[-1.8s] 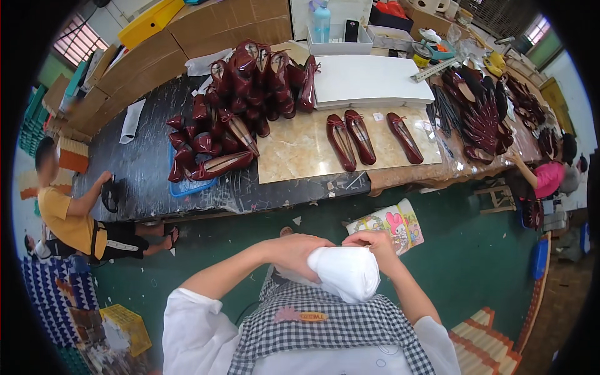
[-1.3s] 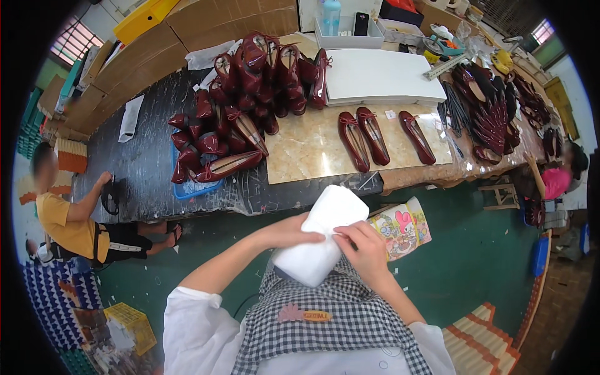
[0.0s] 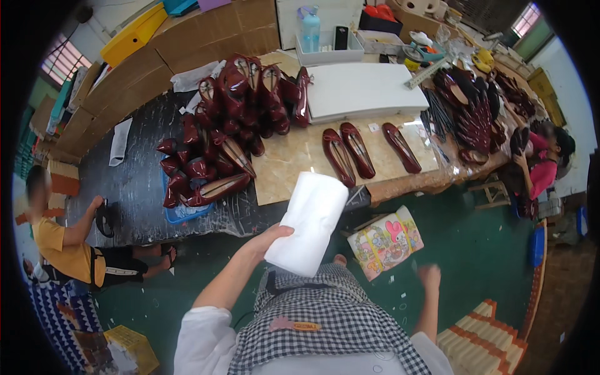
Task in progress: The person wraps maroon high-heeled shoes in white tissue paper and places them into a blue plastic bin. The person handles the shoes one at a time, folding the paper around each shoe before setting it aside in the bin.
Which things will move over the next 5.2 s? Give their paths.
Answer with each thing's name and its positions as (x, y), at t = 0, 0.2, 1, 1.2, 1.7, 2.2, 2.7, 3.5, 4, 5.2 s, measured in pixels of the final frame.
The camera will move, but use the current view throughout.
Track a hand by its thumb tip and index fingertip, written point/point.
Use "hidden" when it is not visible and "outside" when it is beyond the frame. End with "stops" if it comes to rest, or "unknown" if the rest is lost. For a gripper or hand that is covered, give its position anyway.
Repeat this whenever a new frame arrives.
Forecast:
large stack of white tissue bags: (307, 223) (312, 210) (274, 209) (261, 195) (237, 178) (227, 170) (239, 201) (212, 212) (279, 208) (264, 203)
left hand: (294, 234)/(304, 222) (310, 227)/(296, 196) (275, 215)/(274, 201) (270, 210)/(260, 193) (241, 205)/(243, 193) (223, 220)/(241, 199) (196, 196)/(226, 184) (240, 248)/(245, 231) (287, 242)/(287, 213) (292, 196)/(290, 200)
right hand: (418, 268)/(425, 268) (373, 252)/(377, 236) (278, 215)/(294, 198) (269, 208)/(285, 177) (258, 204)/(260, 163) (237, 221)/(241, 181) (282, 207)/(278, 164) (248, 245)/(231, 205) (313, 201)/(315, 196) (307, 204)/(304, 195)

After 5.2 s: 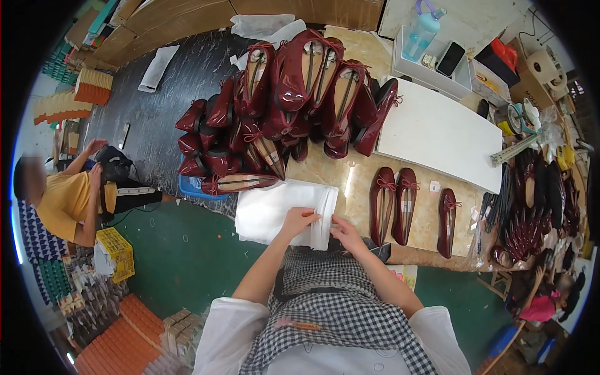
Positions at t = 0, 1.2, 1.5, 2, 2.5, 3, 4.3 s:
thin bunch of white tissue bags: hidden hidden hidden (202, 216) (163, 222) (161, 202) (172, 196)
maroon patent shoe: hidden hidden hidden hidden (181, 119) (166, 177) hidden
left hand: (319, 216)/(315, 215) (332, 219)/(322, 213) (328, 218)/(322, 213) (190, 215)/(194, 213) (144, 222)/(148, 223) (156, 188)/(158, 190) (156, 188)/(161, 196)
right hand: (329, 229)/(331, 215) (334, 234)/(335, 228) (350, 233)/(350, 227) (271, 224)/(268, 217) (187, 210)/(191, 206) (188, 180)/(177, 163) (205, 168)/(208, 166)

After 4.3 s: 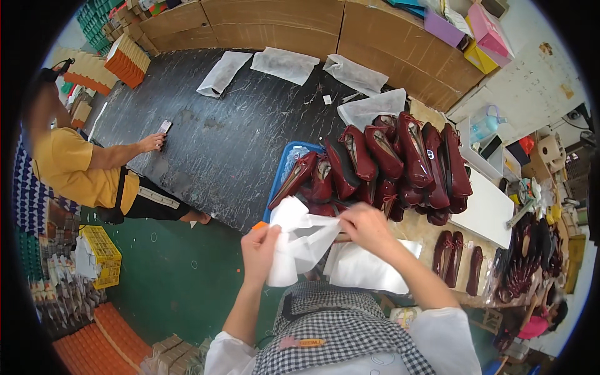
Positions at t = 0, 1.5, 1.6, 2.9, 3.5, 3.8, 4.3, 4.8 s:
thin bunch of white tissue bags: (295, 241) (280, 222) (277, 222) (215, 217) (245, 242) (249, 237) (239, 232) (274, 243)
maroon patent shoe: (341, 165) (349, 179) (350, 177) hidden hidden hidden hidden hidden
maroon patent shoe: hidden (343, 206) (343, 206) (304, 237) hidden hidden hidden hidden
maroon patent shoe: hidden hidden hidden (298, 211) (298, 211) (312, 215) hidden hidden
maroon patent shoe: hidden hidden hidden (316, 200) (316, 200) (316, 200) (316, 200) (332, 194)
left hand: (278, 229)/(279, 239) (273, 211)/(269, 213) (271, 210)/(267, 212) (253, 212)/(251, 214) (224, 232)/(228, 237) (252, 223)/(249, 227) (220, 227)/(223, 243) (274, 234)/(273, 234)
right hand: (345, 218)/(344, 216) (349, 186)/(351, 172) (359, 191)/(358, 175) (334, 246)/(313, 229) (299, 220)/(298, 216) (339, 222)/(326, 208) (246, 203)/(246, 192) (363, 210)/(352, 192)

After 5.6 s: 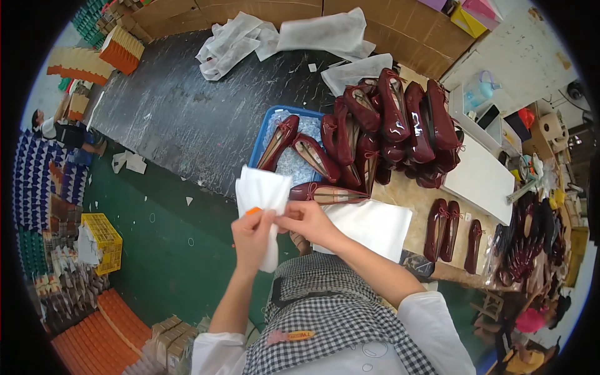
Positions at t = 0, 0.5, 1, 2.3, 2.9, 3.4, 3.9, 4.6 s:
thin bunch of white tissue bags: (262, 206) (269, 221) (254, 179) (232, 144) (220, 130) (201, 119) (231, 124) (214, 127)
maroon patent shoe: (328, 194) (335, 194) (285, 140) hidden hidden hidden hidden hidden
maroon patent shoe: (277, 143) (277, 143) (277, 143) (277, 143) (255, 167) hidden hidden hidden
maroon patent shoe: (362, 109) (362, 109) (362, 109) (362, 109) (362, 109) (362, 109) (346, 105) hidden
white tissue bag: (322, 33) (312, 59) stops
left hand: (266, 209)/(266, 219) (265, 215)/(261, 217) (278, 212)/(275, 216) (214, 138)/(208, 148) (231, 130)/(232, 131) (185, 109)/(183, 121) (241, 116)/(239, 119) (199, 109)/(198, 123)
right hand: (282, 215)/(279, 214) (359, 200)/(360, 193) (315, 165)/(302, 158) (228, 152)/(228, 156) (278, 201)/(282, 176) (195, 117)/(201, 115) (356, 131)/(360, 121) (240, 126)/(243, 125)

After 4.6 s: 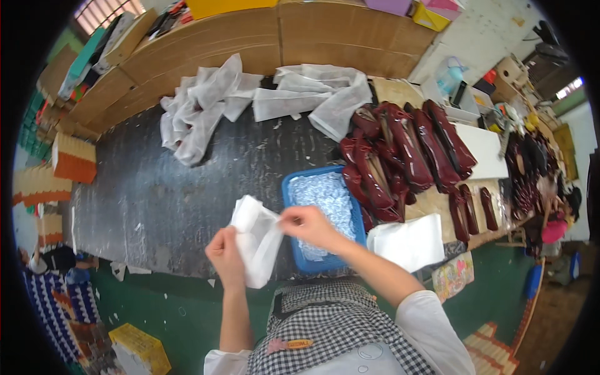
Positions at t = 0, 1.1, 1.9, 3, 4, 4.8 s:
thin bunch of white tissue bags: (256, 239) (296, 224) (260, 199) (255, 163) (276, 209) (251, 186)
maroon patent shoe: hidden hidden (396, 126) (278, 166) hidden hidden
left hand: (227, 227)/(234, 241) (277, 215)/(278, 224) (263, 225)/(265, 227) (265, 185)/(264, 189) (285, 216)/(282, 219) (251, 189)/(252, 194)
right hand: (285, 226)/(285, 223) (331, 196)/(332, 194) (267, 199)/(260, 191) (284, 183)/(277, 172) (340, 262)/(335, 251) (393, 138)/(399, 136)

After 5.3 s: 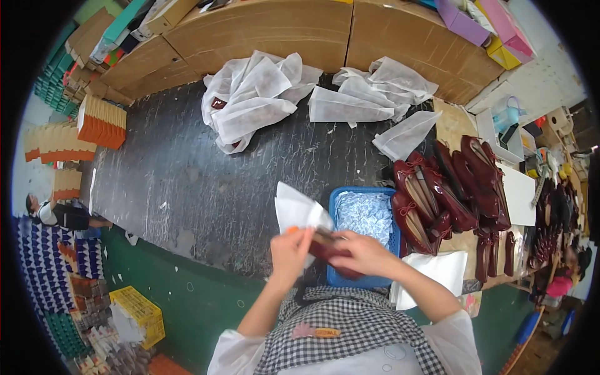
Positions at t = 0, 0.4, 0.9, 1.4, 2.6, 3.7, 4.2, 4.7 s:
thin bunch of white tissue bags: (300, 214) (284, 256) hidden hidden hidden hidden hidden hidden
thin bunch of white tissue bags: hidden hidden hidden hidden hidden (359, 267) (351, 256) (352, 217)
maroon patent shoe: hidden (494, 186) (491, 171) (359, 248) hidden hidden hidden hidden
maroon patent shoe: hidden hidden (436, 161) (436, 161) (436, 161) (436, 161) (436, 161) (415, 172)
white tissue bag: hidden hidden (296, 219) (293, 206) hidden hidden hidden hidden
left hand: (309, 232)/(307, 234) (250, 237)/(260, 245) (323, 217)/(327, 214) (318, 220)/(314, 218) (450, 268)/(442, 266) (351, 280)/(356, 289) (326, 248)/(323, 244) (341, 192)/(337, 191)
right hand: (334, 256)/(332, 247) (283, 260)/(287, 253) (462, 181)/(470, 178) (382, 269)/(377, 258) (450, 279)/(448, 272) (417, 285)/(412, 276) (398, 236)/(397, 233) (446, 208)/(441, 193)

